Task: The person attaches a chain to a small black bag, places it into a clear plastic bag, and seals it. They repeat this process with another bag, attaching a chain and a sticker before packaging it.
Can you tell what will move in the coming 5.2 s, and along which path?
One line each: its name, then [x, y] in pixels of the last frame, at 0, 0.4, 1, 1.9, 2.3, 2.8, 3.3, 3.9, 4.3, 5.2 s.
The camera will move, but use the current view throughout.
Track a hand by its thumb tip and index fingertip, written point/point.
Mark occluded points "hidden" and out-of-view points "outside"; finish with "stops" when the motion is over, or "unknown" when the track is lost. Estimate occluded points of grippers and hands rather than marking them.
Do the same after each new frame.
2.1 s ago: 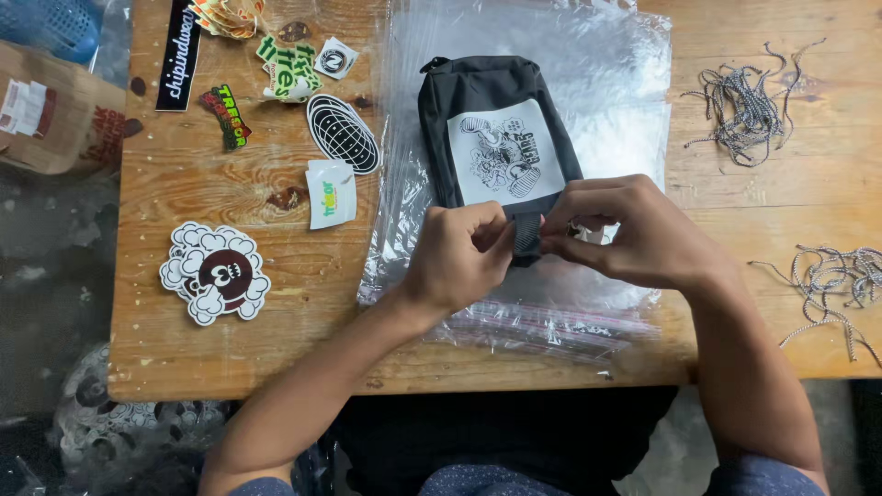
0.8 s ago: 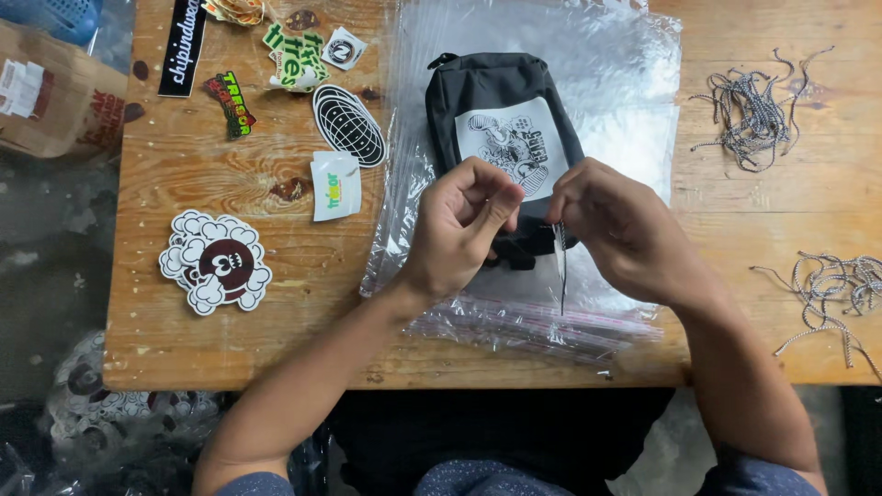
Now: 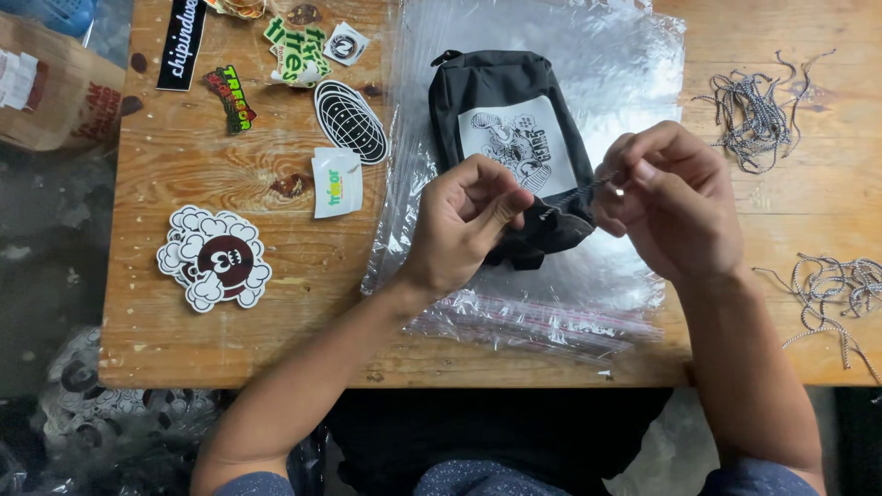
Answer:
maroon and white skull hang tag: [568, 220] [568, 224] [563, 200] [570, 211] hidden hidden hidden hidden hidden hidden
black and white tag string: [579, 190] [596, 177] [586, 187] [542, 200] [548, 224] [557, 201] [540, 214] [548, 207] hidden hidden
left hand: [530, 202]/[520, 197] [536, 210]/[532, 205] [536, 209]/[539, 201] [536, 201]/[534, 200] [547, 215]/[554, 212] [541, 216]/[563, 208] [529, 204]/[525, 214] [540, 209]/[547, 208] [534, 213]/[544, 202] [534, 210]/[533, 214]
right hand: [637, 171]/[629, 167] [645, 158]/[637, 143] [602, 172]/[605, 154] [544, 207]/[540, 192] [555, 210]/[544, 215] [553, 203]/[558, 209] [547, 208]/[555, 218] [547, 202]/[544, 214] [541, 204]/[538, 213] [544, 206]/[547, 233]

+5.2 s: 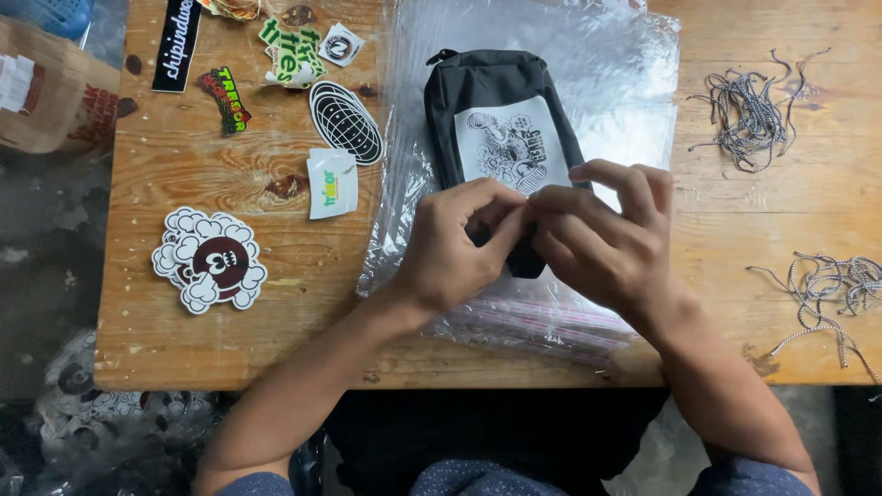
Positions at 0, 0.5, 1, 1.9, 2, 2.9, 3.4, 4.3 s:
maroon and white skull hang tag: hidden hidden hidden hidden hidden [539, 218] [513, 182] [495, 177]
black and white tag string: hidden [535, 207] [537, 210] [541, 214] [539, 214] [537, 266] [514, 235] [515, 244]
left hand: [531, 208]/[530, 211] [527, 201]/[541, 206] [525, 194]/[532, 198] [524, 208]/[529, 205] [527, 206]/[522, 211] [527, 204]/[507, 166] [493, 183]/[483, 180] [475, 177]/[467, 181]
right hand: [541, 204]/[544, 231] [548, 198]/[541, 197] [545, 198]/[541, 203] [560, 193]/[565, 190] [547, 216]/[550, 174] [562, 186]/[581, 171] [555, 251]/[567, 250] [530, 368]/[549, 343]

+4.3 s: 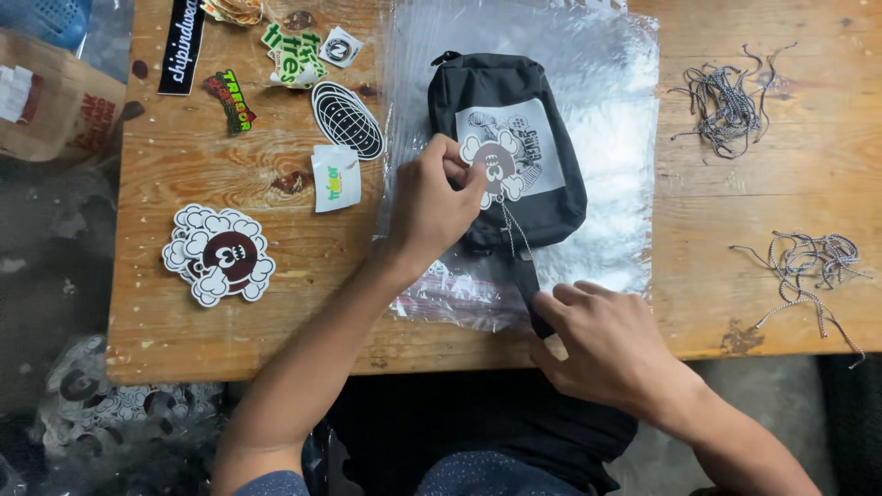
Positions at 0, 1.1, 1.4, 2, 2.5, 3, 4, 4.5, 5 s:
black pouch with white Gear 5 cartoon patch: [507, 152] [509, 168] [551, 151] [648, 315] [690, 325] [661, 330] [552, 136] [579, 136] [558, 148]
maroon and white skull hang tag: [492, 167] [496, 179] [531, 174] [632, 321] [670, 335] [643, 332] [532, 125] [555, 133] [540, 147]
black and white tag string: [513, 229] [517, 227] [558, 234] [678, 386] [712, 403] [690, 400] [609, 252] [573, 185] hidden
clear plastic packaging bag: hidden hidden hidden [522, 180] [526, 177] [540, 190] [540, 193] [526, 178] [529, 177]
left hand: [473, 167]/[465, 171] [475, 159]/[431, 144] [520, 170]/[487, 159] [472, 274]/[472, 245] [480, 234]/[472, 238] [522, 248]/[526, 258] [530, 288]/[545, 300] [479, 328]/[482, 286] [416, 316]/[428, 298]
right hand: [531, 346]/[548, 322] [557, 194]/[588, 203] [615, 196]/[639, 184] [673, 352]/[706, 307] [720, 372]/[761, 333] [696, 368]/[706, 325] [568, 177]/[571, 170] [598, 209]/[603, 202] [594, 281]/[620, 237]

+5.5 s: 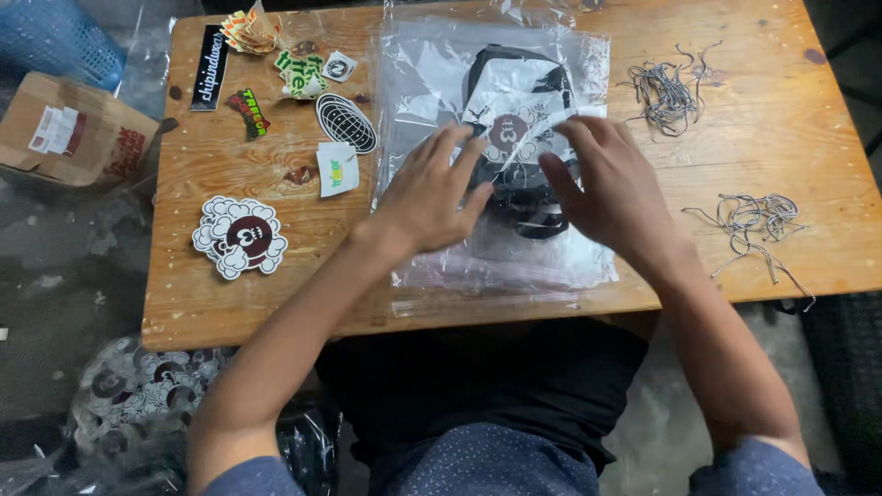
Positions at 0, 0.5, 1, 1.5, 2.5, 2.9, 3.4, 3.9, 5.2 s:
black pouch with white Gear 5 cartoon patch: [520, 135] [520, 135] [520, 135] [520, 135] [520, 135] [520, 135] [520, 135] [520, 135] [531, 183]
maroon and white skull hang tag: [507, 132] [507, 132] [507, 132] [507, 132] [507, 132] [507, 132] [507, 132] [507, 132] [514, 181]
clear plastic packaging bag: [496, 158] [496, 158] [496, 158] [496, 158] [493, 157] [496, 150] [495, 145] [494, 154] [495, 204]
white sticker with green and yellow logo: [338, 169] [338, 169] [338, 169] [326, 166] [567, 256] [531, 198] [535, 110] [532, 105] [540, 152]
left hand: [489, 188]/[486, 144] [489, 172]/[467, 111] [416, 149]/[411, 104] [272, 212]/[271, 189] [495, 245]/[500, 226] [517, 175]/[503, 192] [546, 187]/[530, 188] [481, 299]/[488, 208] [422, 351]/[436, 296]
right hand: [538, 160]/[549, 129] [503, 168]/[532, 111] [479, 159]/[500, 96] [349, 196]/[339, 188] [594, 277]/[575, 247] [537, 254]/[544, 205] [498, 184]/[513, 152] [493, 260]/[524, 199] [604, 315]/[604, 281]

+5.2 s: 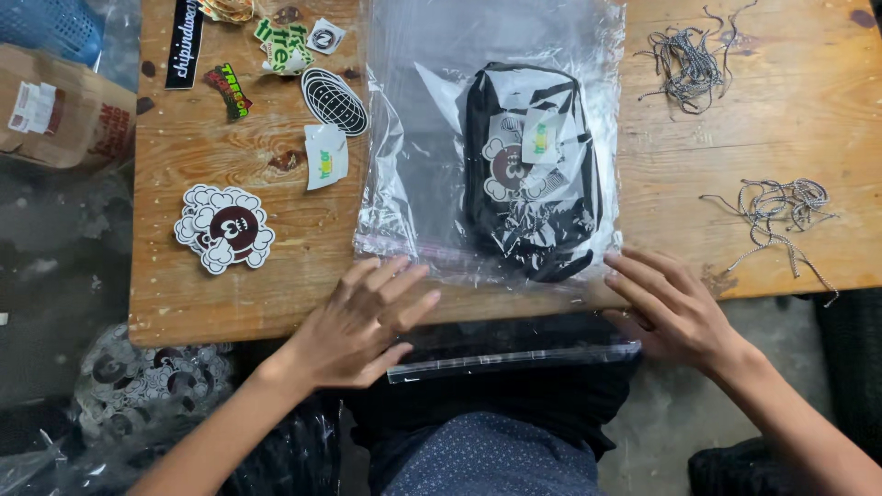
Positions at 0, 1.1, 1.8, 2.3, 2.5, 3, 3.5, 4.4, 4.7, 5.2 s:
black pouch with white Gear 5 cartoon patch: [532, 169] [523, 155] [523, 155] [523, 155] [523, 155] [596, 112] [571, 250] outside outside outside
clear plastic packaging bag: [492, 193] [492, 133] [491, 136] [485, 140] [483, 139] [558, 100] [595, 227] outside outside outside
left hand: [414, 349]/[427, 295] [393, 203]/[378, 214] [468, 271]/[462, 191] [463, 264]/[449, 192] [455, 251]/[442, 191] [449, 178]/[410, 77] [466, 239]/[446, 188] outside outside outside
right hand: [607, 314]/[608, 280] [596, 172]/[612, 191] [592, 199]/[607, 165] [526, 249]/[562, 170] [531, 247]/[601, 145] [605, 147]/[619, 104] [686, 254]/[658, 235] outside outside outside

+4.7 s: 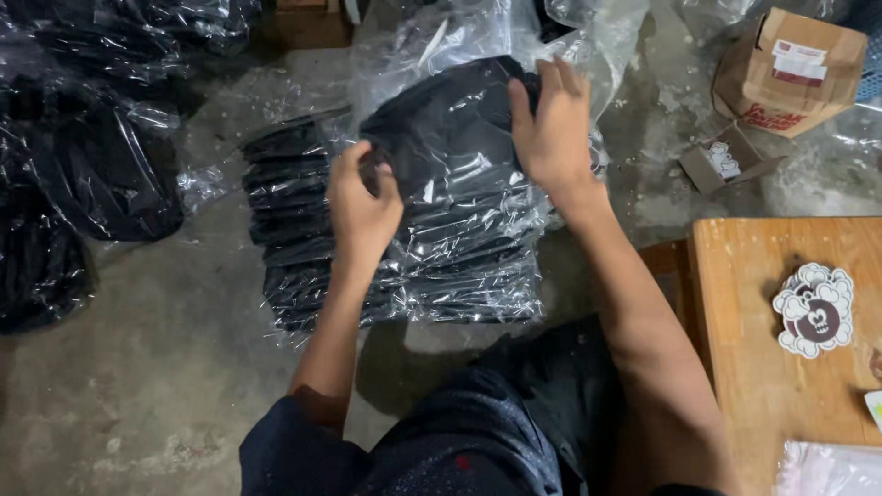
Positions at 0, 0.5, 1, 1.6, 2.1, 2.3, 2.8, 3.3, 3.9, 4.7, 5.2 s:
left hand: [382, 168]/[369, 146] [422, 161]/[417, 126] [753, 320]/[784, 305] outside outside outside outside outside outside outside outside
right hand: [517, 81]/[536, 62] [489, 135]/[499, 91] [781, 348]/[797, 320] outside outside outside outside outside outside outside outside

